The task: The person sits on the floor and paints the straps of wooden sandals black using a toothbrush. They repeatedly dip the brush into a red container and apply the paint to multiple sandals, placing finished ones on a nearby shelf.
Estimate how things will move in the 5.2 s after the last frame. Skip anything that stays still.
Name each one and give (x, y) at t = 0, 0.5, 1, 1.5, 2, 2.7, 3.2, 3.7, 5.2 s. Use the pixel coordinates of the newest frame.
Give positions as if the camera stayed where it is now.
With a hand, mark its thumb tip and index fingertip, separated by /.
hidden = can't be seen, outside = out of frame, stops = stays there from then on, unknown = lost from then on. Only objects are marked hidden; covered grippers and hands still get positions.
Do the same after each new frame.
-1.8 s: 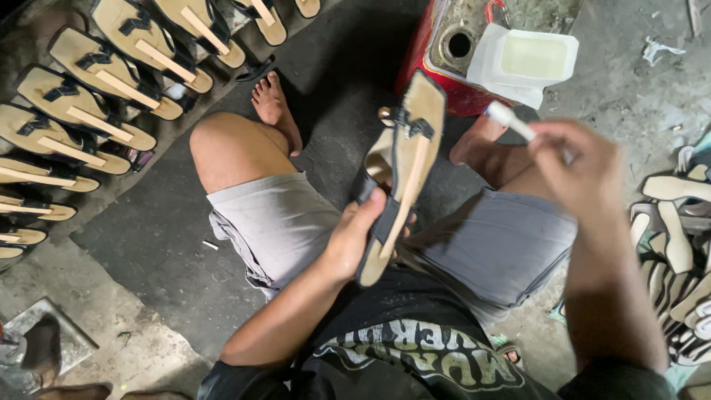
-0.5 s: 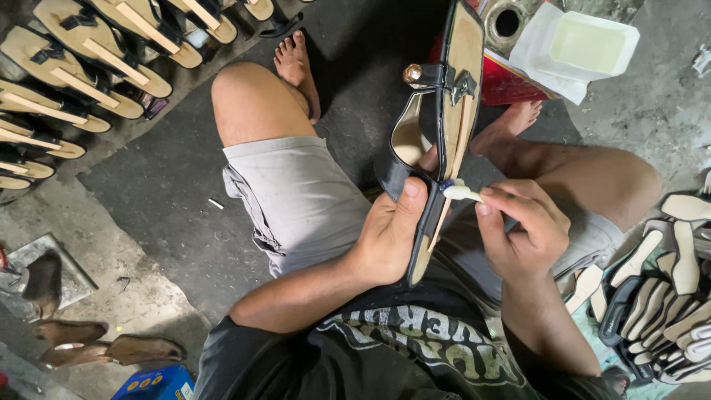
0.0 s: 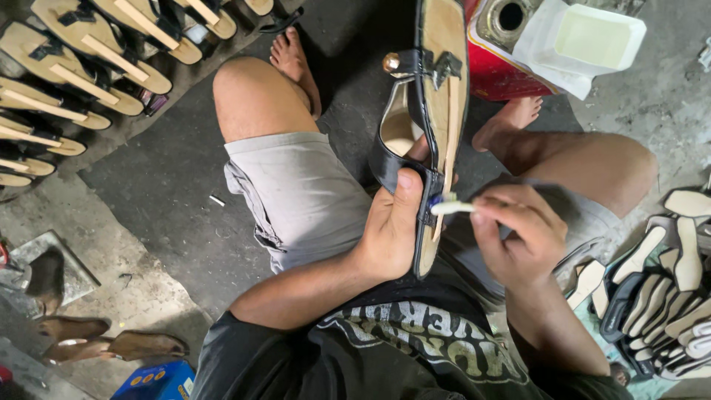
white and blue toothbrush: (478, 208) (468, 224) (465, 241) (531, 252) (593, 85) (571, 126) (475, 205) (479, 222) (512, 187)
black-strapped sandal with tan sole: (433, 131) (403, 121) (409, 123) (454, 145) (424, 167) (409, 149) (423, 153) (432, 166) (447, 210)
left hand: (406, 178)/(431, 139) (388, 173)/(396, 125) (381, 161)/(396, 118) (450, 191)/(446, 167) (459, 179)/(429, 134) (428, 176)/(415, 155) (432, 192)/(432, 183) (438, 194)/(441, 160) (452, 202)/(462, 135)
right hand: (477, 205)/(483, 204) (473, 225)/(474, 213) (463, 238)/(469, 234) (485, 197)/(515, 195) (592, 102)/(603, 89) (583, 137)/(578, 126) (474, 212)/(476, 197) (469, 221)/(478, 213) (507, 185)/(519, 180)

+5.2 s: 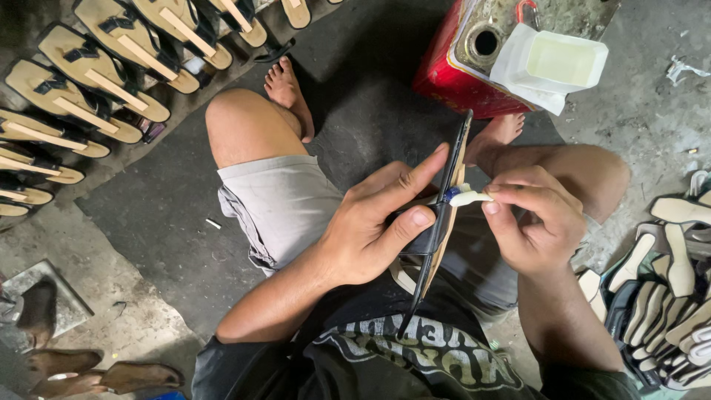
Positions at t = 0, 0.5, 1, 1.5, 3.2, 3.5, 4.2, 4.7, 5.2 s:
white and blue toothbrush: (491, 198) (469, 232) (481, 228) (450, 211) (536, 112) (527, 116) (496, 119) (513, 152) (547, 136)
black-strapped sandal with tan sole: (438, 222) (427, 213) (398, 167) (458, 159) outside outside outside outside hidden
black-strapped sandal with tan sole: hidden hidden hidden hidden hidden hidden outside (454, 108) (415, 161)
left hand: (431, 216)/(436, 153) (416, 198)/(420, 137) (343, 134)/(366, 106) (433, 212)/(382, 132) unknown
right hand: (487, 195)/(497, 190) (469, 220)/(474, 214) (492, 227)/(493, 214) (484, 160)/(466, 144) (489, 117)/(509, 117) (484, 119)/(503, 117) (456, 129)/(472, 131) (453, 197)/(481, 168) (511, 163)/(542, 142)

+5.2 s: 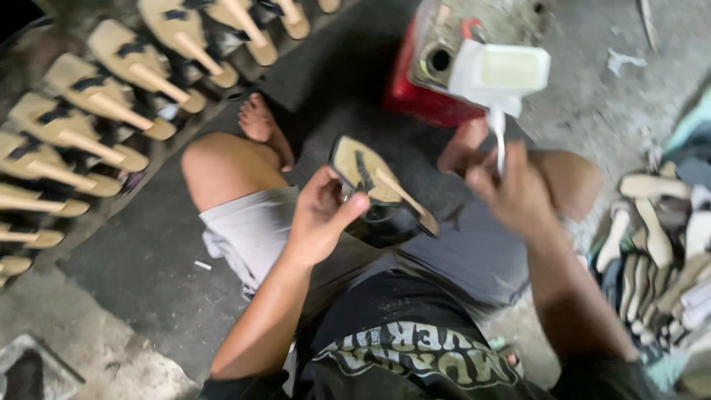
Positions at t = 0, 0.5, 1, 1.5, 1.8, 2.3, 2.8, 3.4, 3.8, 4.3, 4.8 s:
white and blue toothbrush: (500, 150) (520, 88) (473, 179) (443, 189) (446, 193) (447, 220) (444, 214) (445, 253) (442, 245) (442, 251) (445, 253)
black-strapped sandal with tan sole: (381, 189) (371, 194) (387, 188) (404, 203) (405, 205) (403, 202) (407, 208) (404, 201) (401, 197) (399, 200) (408, 216)
left hand: (362, 201)/(354, 182) (385, 224)/(348, 180) (403, 254)/(368, 211) (419, 269)/(392, 240) (420, 271)/(396, 246) (418, 270)/(395, 246) (411, 272)/(400, 258) (418, 266)/(395, 242) (412, 261)/(398, 236) (407, 255)/(390, 213) (419, 270)/(393, 204)
right hand: (472, 177)/(497, 156) (526, 96)/(520, 86) (482, 186)/(481, 171) (450, 197)/(451, 188) (451, 197)/(454, 189) (449, 221)/(450, 209) (451, 217)/(450, 208) (445, 250)/(450, 242) (442, 245)/(444, 237) (438, 251)/(446, 246) (444, 250)/(450, 243)

